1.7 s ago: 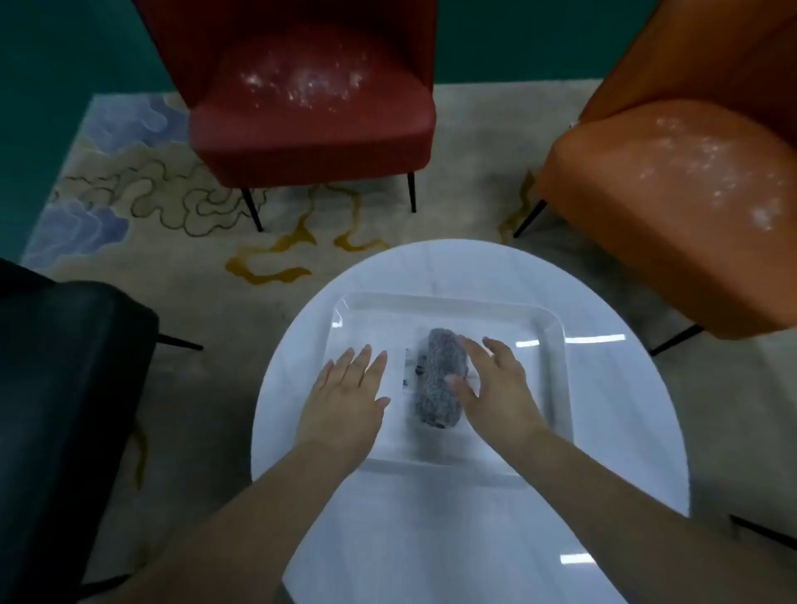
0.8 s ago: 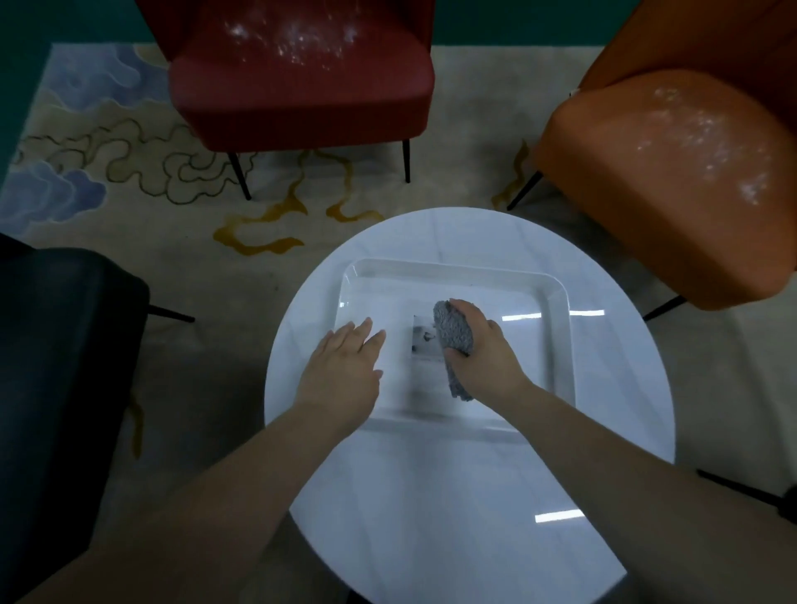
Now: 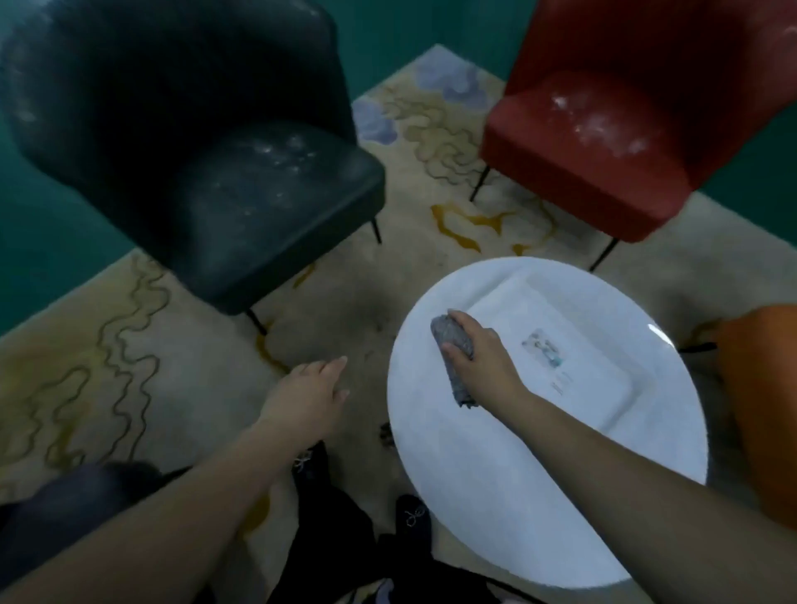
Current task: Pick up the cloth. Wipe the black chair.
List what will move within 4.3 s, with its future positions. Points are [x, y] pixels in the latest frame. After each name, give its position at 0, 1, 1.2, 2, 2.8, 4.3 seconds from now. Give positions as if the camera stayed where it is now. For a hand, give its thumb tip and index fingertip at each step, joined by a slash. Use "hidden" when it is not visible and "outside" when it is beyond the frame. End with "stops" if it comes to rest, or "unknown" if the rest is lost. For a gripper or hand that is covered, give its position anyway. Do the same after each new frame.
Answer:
gray cloth: [452, 346] outside outside outside outside outside
left hand: [347, 382]/[342, 348] outside outside outside outside outside
right hand: [445, 338]/[447, 308] outside outside outside outside outside

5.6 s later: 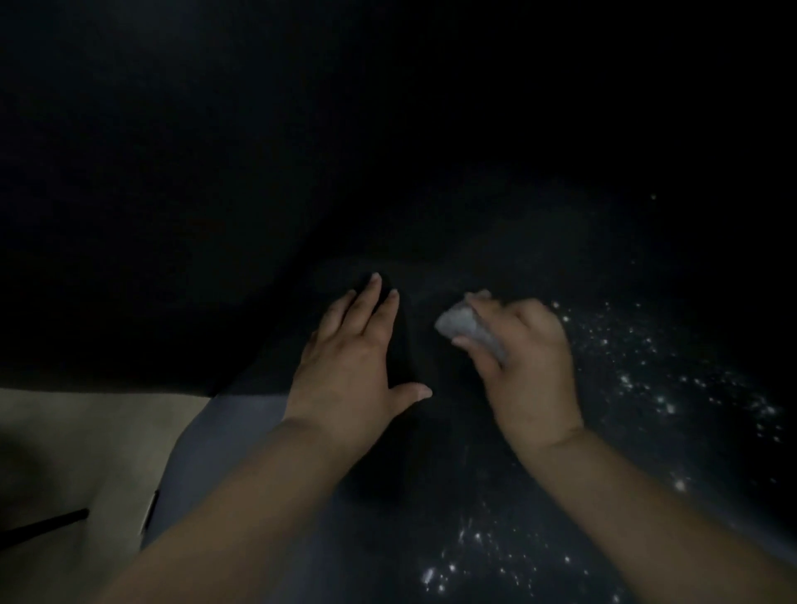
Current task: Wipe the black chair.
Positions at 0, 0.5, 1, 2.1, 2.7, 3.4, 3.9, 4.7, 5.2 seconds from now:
gray cloth: [466, 326] [476, 272] [519, 209] [613, 203] [637, 186] [680, 243] [634, 274] [582, 295] [523, 375]
left hand: [432, 380]/[391, 273] [458, 357]/[420, 249] [489, 317]/[473, 220] [511, 313]/[512, 217] [509, 317]/[512, 218] [513, 315]/[515, 217] [507, 313]/[519, 242] [463, 358]/[473, 296] [452, 405]/[453, 326]
right hand: [463, 342]/[470, 296] [479, 284]/[481, 240] [537, 205]/[535, 207] [621, 205]/[627, 205] [644, 196]/[633, 186] [690, 254]/[682, 225] [643, 287]/[629, 264] [590, 308]/[586, 271] [527, 392]/[514, 369]

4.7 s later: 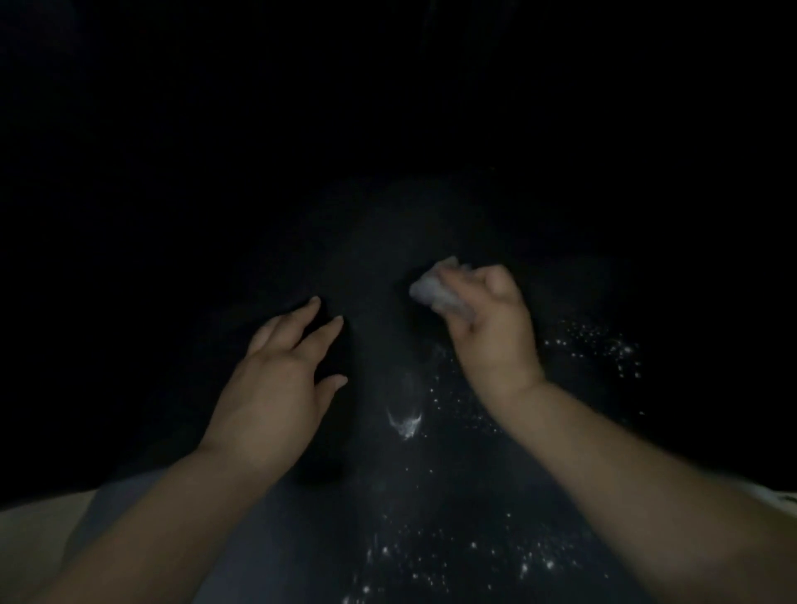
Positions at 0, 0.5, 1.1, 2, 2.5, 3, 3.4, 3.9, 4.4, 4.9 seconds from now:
gray cloth: [438, 290] [398, 381] [417, 363] [389, 430] [340, 560] [379, 572] [401, 588] [436, 569] outside [521, 523]
left hand: [341, 380]/[338, 317] [336, 430]/[320, 352] [303, 485]/[289, 402] [292, 588]/[285, 464] outside/[285, 495] outside/[280, 509] outside/[289, 521] outside/[331, 507] outside/[333, 504] outside/[393, 493]
right hand: [447, 300]/[437, 267] [408, 396]/[386, 379] [430, 376]/[419, 335] [396, 448]/[386, 411] [352, 578]/[340, 562] [401, 585]/[373, 557] [438, 600]/[395, 569] [456, 587]/[430, 548] outside [525, 543]/[527, 500]

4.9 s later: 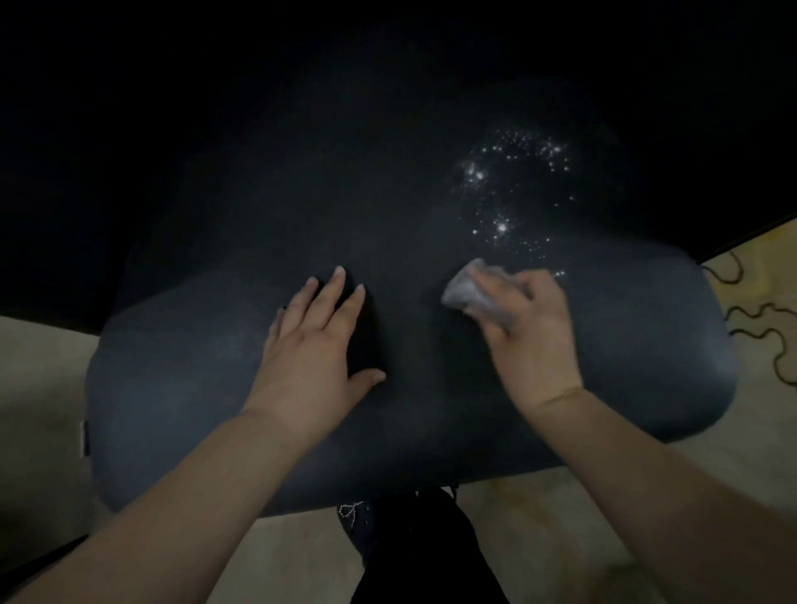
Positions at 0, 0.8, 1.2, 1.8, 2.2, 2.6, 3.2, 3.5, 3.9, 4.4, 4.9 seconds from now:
gray cloth: [472, 291] [539, 250] [525, 214] [485, 238] [493, 202] [504, 179] [487, 137] [534, 177] [552, 185] [542, 212] [530, 237]
left hand: [387, 366]/[359, 275] [429, 314]/[401, 229] [432, 293]/[401, 207] [438, 265]/[408, 180] [439, 260]/[410, 176] [450, 221]/[417, 145] [471, 200]/[437, 124] [479, 194]/[448, 117] [483, 198]/[458, 122] [481, 206]/[457, 129] [475, 224]/[456, 140]
right hand: [478, 308]/[475, 270] [540, 267]/[551, 230] [533, 229]/[540, 193] [485, 245]/[481, 230] [496, 213]/[498, 176] [506, 194]/[504, 158] [494, 147]/[491, 118] [540, 191]/[541, 153] [555, 201]/[557, 170] [551, 227]/[552, 192] [539, 254]/[540, 215]

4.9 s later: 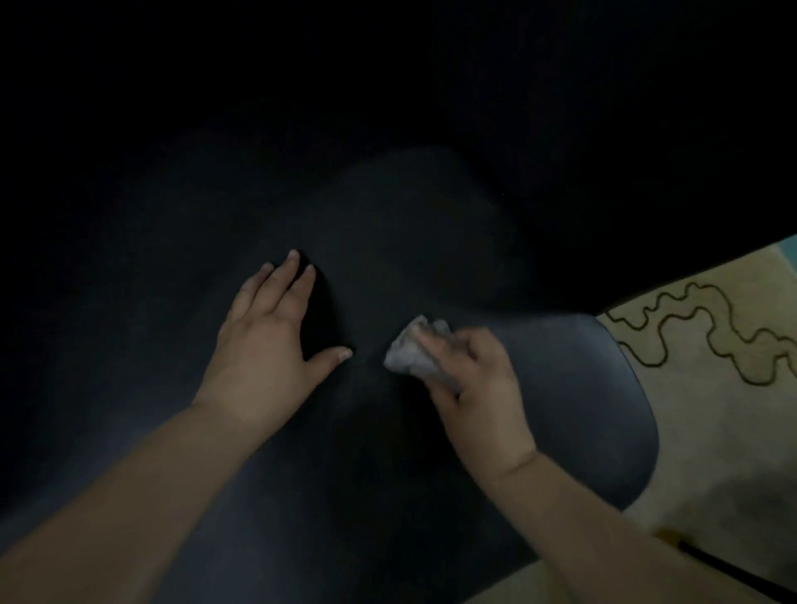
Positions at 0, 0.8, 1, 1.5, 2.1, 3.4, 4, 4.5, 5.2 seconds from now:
gray cloth: [413, 350] [412, 339] [456, 238] [448, 249] [482, 240] [263, 99] [124, 264] [134, 285] [162, 384]
left hand: [350, 351]/[309, 259] [335, 368]/[299, 276] [338, 359]/[301, 266] [334, 343]/[303, 251] [330, 339]/[302, 248] [196, 287]/[139, 223] [139, 352]/[67, 297] [131, 424]/[61, 360] outside
right hand: [427, 365]/[418, 324] [423, 355]/[417, 306] [457, 244]/[468, 213] [450, 269]/[452, 222] [475, 248]/[483, 209] [271, 98]/[270, 86] [160, 272]/[124, 264] [169, 309]/[132, 296] [175, 391]/[114, 309]

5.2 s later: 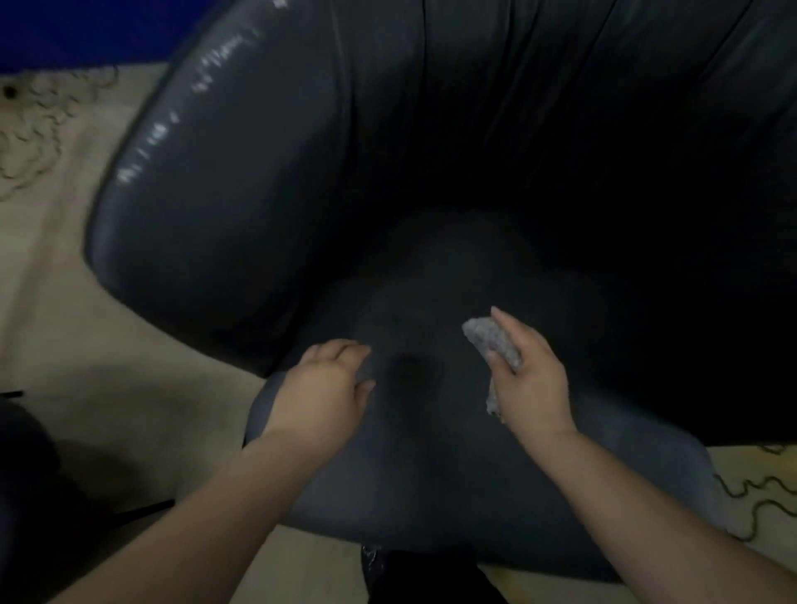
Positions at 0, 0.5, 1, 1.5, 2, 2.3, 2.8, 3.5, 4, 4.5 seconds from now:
gray cloth: [492, 347] [533, 297] [293, 237] [76, 233] [65, 162] [86, 172] [108, 189] [158, 171] [150, 145] [164, 117]
left hand: [368, 373]/[367, 335] [258, 376]/[259, 308] [15, 244]/[65, 181] outside [41, 85]/[100, 19] [101, 90]/[169, 39] [141, 103]/[182, 69] [146, 109]/[183, 75] stops
right hand: [493, 353]/[491, 309] [522, 300]/[556, 222] [287, 213]/[308, 174] [90, 199]/[105, 150] [101, 149]/[83, 116] [109, 162]/[152, 124] [132, 177]/[145, 157] [162, 154]/[173, 145] [158, 130]/[170, 113] [181, 107]/[177, 86]

